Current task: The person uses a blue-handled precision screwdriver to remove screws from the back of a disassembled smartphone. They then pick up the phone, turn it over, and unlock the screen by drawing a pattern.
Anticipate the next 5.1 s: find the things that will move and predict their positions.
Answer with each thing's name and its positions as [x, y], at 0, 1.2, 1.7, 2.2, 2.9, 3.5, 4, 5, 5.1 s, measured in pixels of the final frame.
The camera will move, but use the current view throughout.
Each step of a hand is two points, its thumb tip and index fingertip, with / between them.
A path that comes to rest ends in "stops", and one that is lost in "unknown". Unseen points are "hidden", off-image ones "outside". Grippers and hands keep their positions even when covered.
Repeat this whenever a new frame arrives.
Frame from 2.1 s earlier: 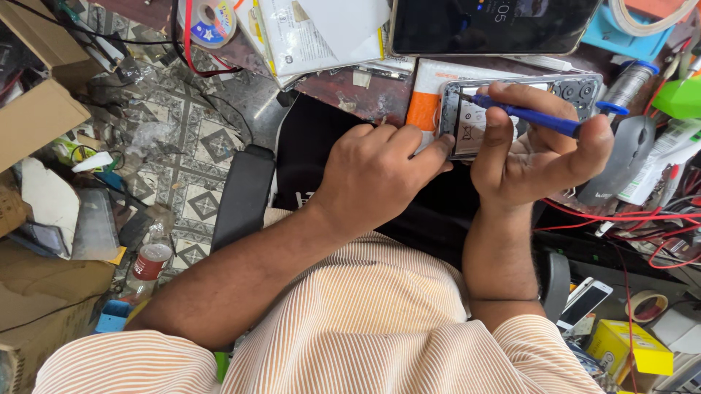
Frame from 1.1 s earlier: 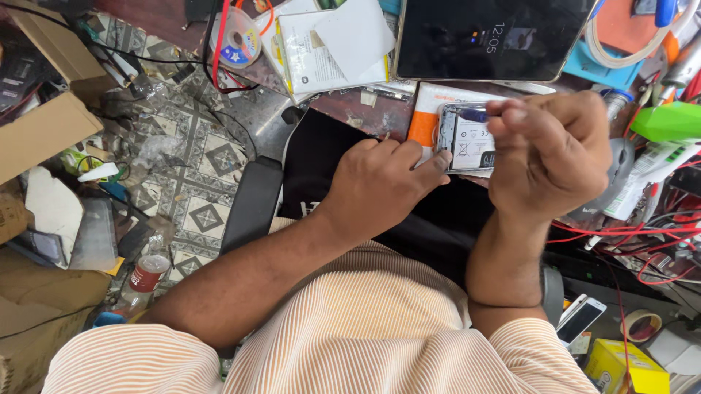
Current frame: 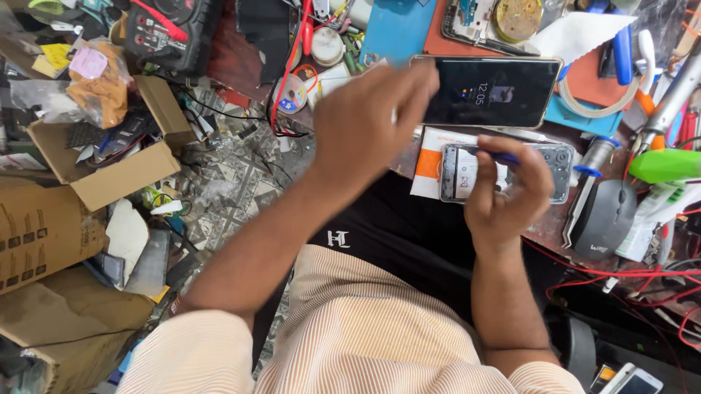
blue precision screwdriver: [504, 156] [509, 170] [509, 172] [542, 181] [542, 204] [539, 206] [534, 206] [540, 189] [540, 197]
right hand: [483, 150]/[528, 145] [491, 165]/[535, 169] [492, 165]/[536, 171] [517, 172]/[594, 181] [535, 208]/[628, 217] [529, 207]/[615, 223] [521, 207]/[640, 226] [528, 191]/[640, 197] [525, 200]/[640, 209]

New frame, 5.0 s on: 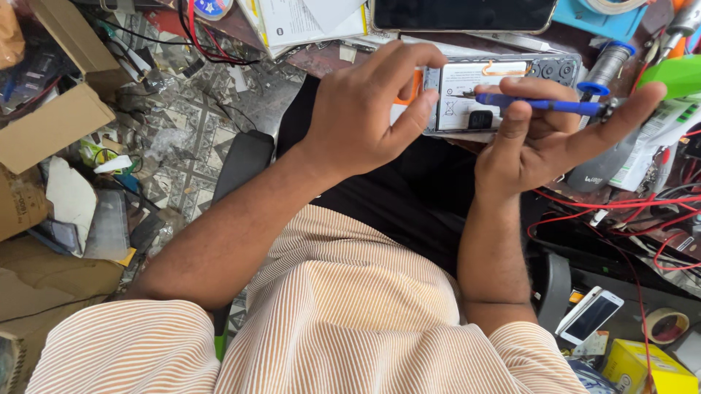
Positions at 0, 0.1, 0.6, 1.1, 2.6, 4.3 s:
blue precision screwdriver: [532, 103] [532, 113] [497, 145] [468, 132] [476, 143] hidden
left hand: [429, 93]/[431, 68] [423, 87]/[427, 67] [416, 97]/[424, 94] [423, 141]/[424, 93] [438, 146]/[426, 93] [421, 147]/[407, 102]
right hand: [518, 107]/[650, 104] [514, 118]/[650, 119] [474, 146]/[577, 154] [470, 130]/[488, 123] [470, 157]/[493, 138] outside

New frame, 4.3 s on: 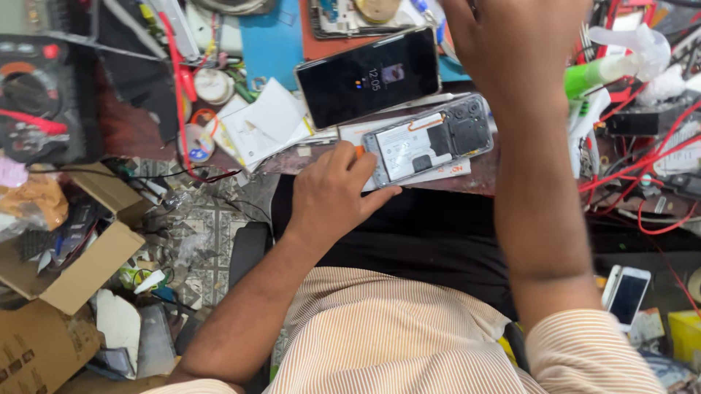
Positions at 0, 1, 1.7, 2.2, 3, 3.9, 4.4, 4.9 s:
smartphone with back cover removed: [427, 141] [459, 151] [439, 161] [404, 157] [415, 193] [420, 186] [417, 182] [394, 154]
left hand: [394, 194]/[371, 165] [452, 184]/[454, 138] [390, 158]/[446, 156] [351, 151]/[424, 154] [340, 190]/[447, 184] [364, 158]/[448, 194] [359, 154]/[445, 193] [335, 131]/[428, 160]
right hand: [465, 23]/[476, 13] [372, 290]/[349, 284] [371, 281]/[354, 274] [357, 276]/[338, 275] [384, 165]/[449, 210] [450, 184]/[466, 192] [458, 184]/[468, 200] [425, 320]/[404, 299]

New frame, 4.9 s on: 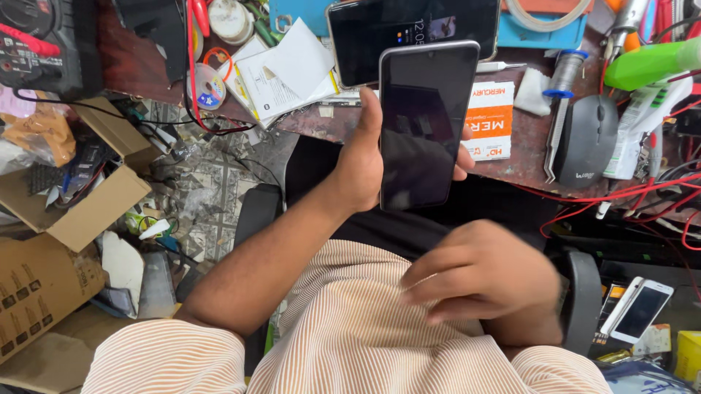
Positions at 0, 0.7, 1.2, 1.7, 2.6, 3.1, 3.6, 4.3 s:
smartphone with back cover removed: [424, 125] [442, 152] [469, 240] [461, 338] [451, 290] [452, 223] [501, 118] [491, 103]
left hand: [360, 91]/[459, 137] [377, 111]/[472, 138] [405, 219]/[495, 233] [397, 323]/[500, 340] [398, 252]/[478, 278] [405, 194]/[478, 203] [448, 76]/[530, 107] [446, 60]/[513, 88]
right hand: [429, 309]/[411, 285] [463, 199]/[542, 143] [425, 275]/[538, 228] [449, 357]/[529, 324] [536, 378]/[678, 352] unknown

